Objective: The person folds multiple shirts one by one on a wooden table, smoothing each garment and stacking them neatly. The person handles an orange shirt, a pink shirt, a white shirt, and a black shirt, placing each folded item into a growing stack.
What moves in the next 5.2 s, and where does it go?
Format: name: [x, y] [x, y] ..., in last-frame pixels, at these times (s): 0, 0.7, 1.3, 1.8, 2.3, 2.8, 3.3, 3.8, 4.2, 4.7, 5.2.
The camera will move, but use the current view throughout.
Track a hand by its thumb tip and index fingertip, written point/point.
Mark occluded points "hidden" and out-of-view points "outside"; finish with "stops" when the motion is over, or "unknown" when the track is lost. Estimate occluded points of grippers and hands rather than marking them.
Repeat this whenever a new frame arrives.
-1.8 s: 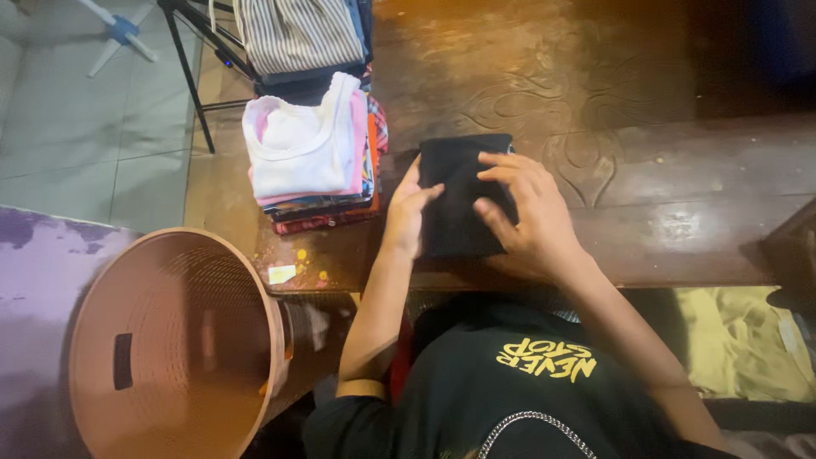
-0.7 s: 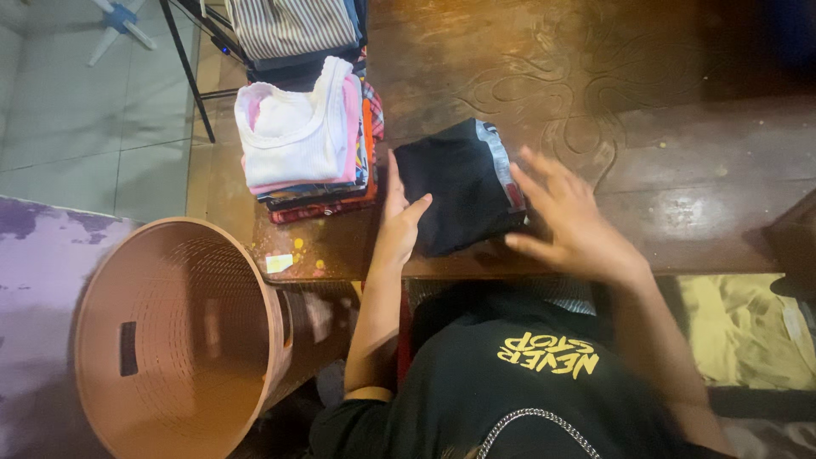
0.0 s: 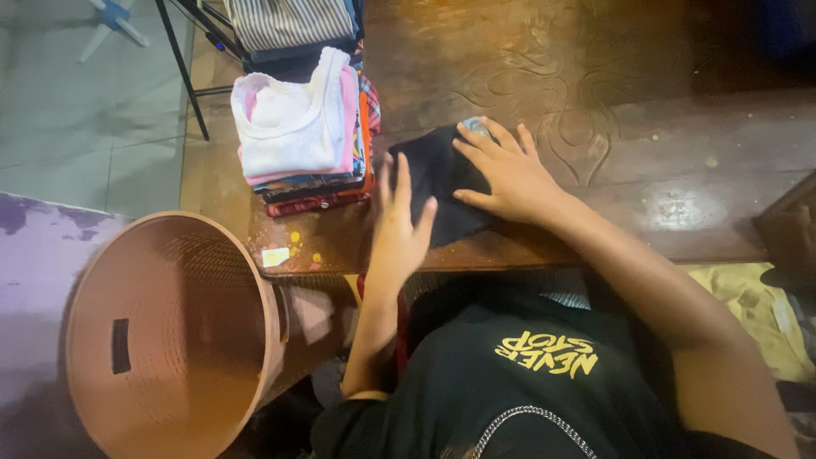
folded black T-shirt with lettering: [445, 182] [455, 189] [479, 214] stops
left hand: [432, 204]/[400, 157] [394, 202]/[430, 166] [437, 211]/[397, 171] [446, 240]/[430, 234] [430, 244]/[424, 235] [480, 228]/[446, 175] [480, 262]/[432, 177] [401, 291]/[350, 224] [381, 310]/[315, 234] [354, 300]/[302, 228] [269, 291]/[304, 208]
right hand: [458, 198]/[458, 144] [510, 224]/[483, 186] [552, 196]/[555, 175] [419, 185]/[415, 161] [408, 154]/[416, 128] [485, 231]/[494, 166] [522, 272]/[504, 157] [461, 227]/[436, 137] [333, 207]/[272, 151] [314, 189]/[255, 143] [278, 175]/[229, 146]

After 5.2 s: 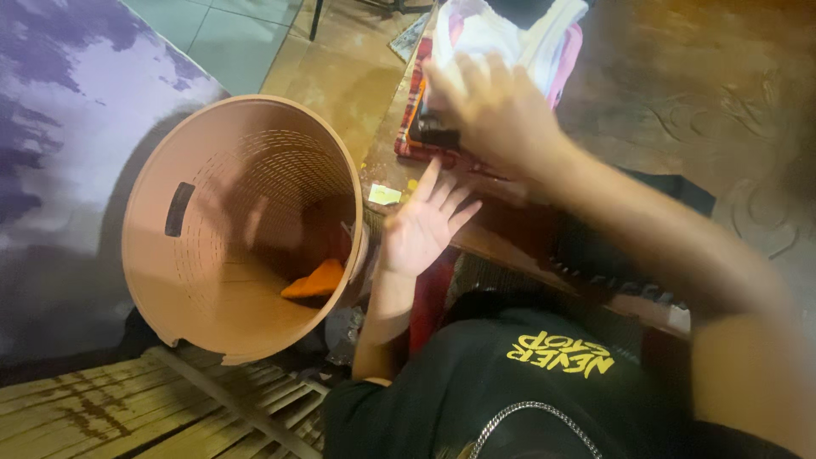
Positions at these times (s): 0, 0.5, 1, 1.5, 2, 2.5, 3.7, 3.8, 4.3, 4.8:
bundle of folded clothes with white tank top: [500, 61] [518, 53] [554, 110] [635, 162] [613, 183] [612, 193] [634, 196] [635, 195] [641, 199] [619, 199]
left hand: [394, 220]/[442, 153] [436, 95]/[508, 88] [540, 127]/[537, 82] [591, 150]/[598, 91] [581, 152]/[559, 109] [547, 163]/[517, 126] [542, 251]/[543, 235] [544, 251]/[542, 235] [547, 258]/[546, 222] [531, 253]/[533, 239]
right hand: [443, 108]/[428, 56] [500, 111]/[477, 5] [567, 208]/[594, 87] [712, 179]/[715, 151] [661, 206]/[720, 154] [708, 205]/[733, 175] [579, 255]/[578, 225] [576, 252]/[578, 221] [595, 272]/[594, 229] [607, 246]/[604, 217]

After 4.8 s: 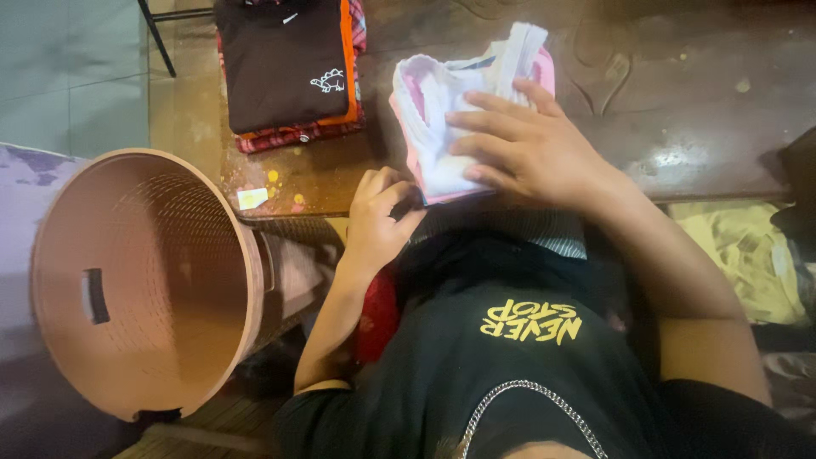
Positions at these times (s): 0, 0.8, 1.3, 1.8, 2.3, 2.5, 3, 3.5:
bundle of folded clothes with white tank top: [472, 121] [479, 107] [491, 114] [380, 48] [284, 24] [285, 32] [273, 31] [283, 29]
left hand: [424, 209]/[417, 195] [402, 107]/[397, 102] [437, 119]/[442, 132] [288, 29]/[316, 21] [218, 19]/[267, 36] [220, 18]/[262, 36] [214, 18]/[252, 30] [163, 40]/[222, 53]
right hand: [473, 175]/[458, 148] [542, 160]/[563, 58] [569, 83]/[547, 98] [457, 8]/[461, 5] outside/[348, 3] outside/[341, 4] outside/[346, 1] [233, 29]/[234, 14]

